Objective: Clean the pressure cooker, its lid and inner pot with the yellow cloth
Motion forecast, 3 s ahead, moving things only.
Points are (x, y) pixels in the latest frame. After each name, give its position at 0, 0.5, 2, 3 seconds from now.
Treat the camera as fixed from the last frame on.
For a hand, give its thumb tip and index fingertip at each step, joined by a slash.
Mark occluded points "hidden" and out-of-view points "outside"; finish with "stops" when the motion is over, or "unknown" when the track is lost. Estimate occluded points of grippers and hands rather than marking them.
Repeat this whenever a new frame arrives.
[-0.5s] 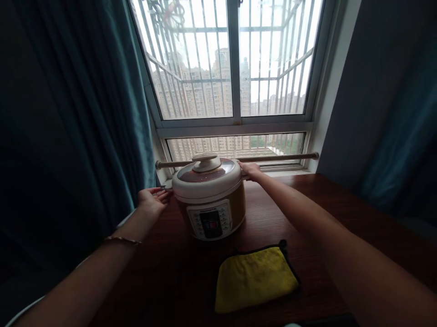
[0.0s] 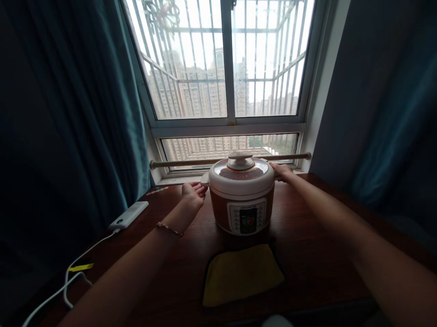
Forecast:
left hand: (199, 183)/(202, 181) (206, 179)/(201, 177) (254, 156)/(246, 152) (256, 155)/(246, 155)

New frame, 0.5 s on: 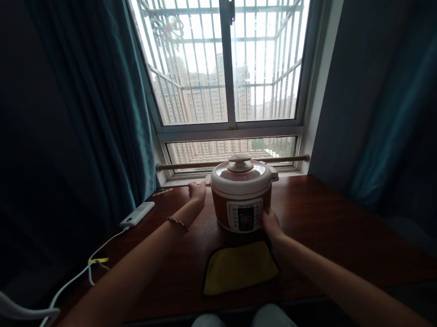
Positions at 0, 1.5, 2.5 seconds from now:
left hand: (207, 180)/(202, 178) (251, 158)/(244, 155) (253, 157)/(244, 158)

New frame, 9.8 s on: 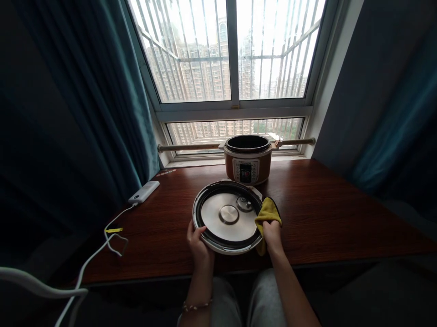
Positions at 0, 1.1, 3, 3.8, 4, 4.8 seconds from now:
yellow cloth with black trim: (268, 217) (244, 237) (235, 233) (259, 226) (258, 228) (260, 232)
left hand: (204, 226)/(198, 215) (207, 231)/(199, 217) (197, 228)/(193, 221) (207, 236)/(202, 234) (221, 238)/(213, 240) (191, 252)/(196, 250)
right hand: (264, 221)/(262, 221) (244, 241)/(239, 241) (236, 223)/(236, 228) (261, 214)/(266, 220) (257, 218)/(262, 221) (257, 225)/(257, 227)

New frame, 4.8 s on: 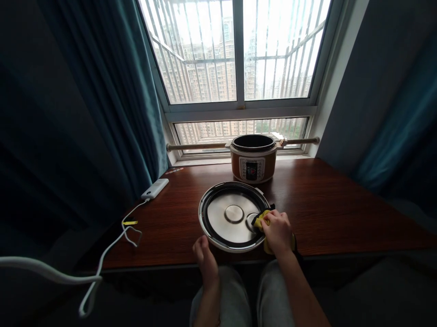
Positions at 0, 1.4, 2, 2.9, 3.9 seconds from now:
yellow cloth with black trim: (267, 224) (265, 233) (247, 202) (236, 208) (244, 247)
left hand: (204, 240)/(208, 240) (220, 240)/(212, 239) stops
right hand: (264, 218)/(264, 220) (259, 226)/(260, 231) (237, 194)/(237, 192) (220, 204)/(217, 203) (247, 242)/(246, 244)

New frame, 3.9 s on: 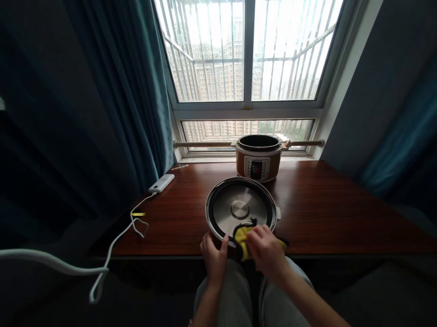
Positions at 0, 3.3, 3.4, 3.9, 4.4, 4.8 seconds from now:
round pressure cooker lid: (241, 213) (233, 218) (232, 219) stops
yellow cloth with black trim: (249, 241) (287, 250) (273, 221) (247, 209) (248, 210) (260, 212)
left hand: (224, 234)/(216, 232) (244, 244)/(249, 230) (243, 248)/(249, 233) (233, 253)/(240, 237) (234, 253)/(229, 226) (234, 225)/(223, 208)
right hand: (252, 236)/(251, 238) (294, 226)/(289, 222) (270, 207)/(267, 202) (228, 209)/(223, 197) (226, 210)/(223, 198) (243, 204)/(240, 199)

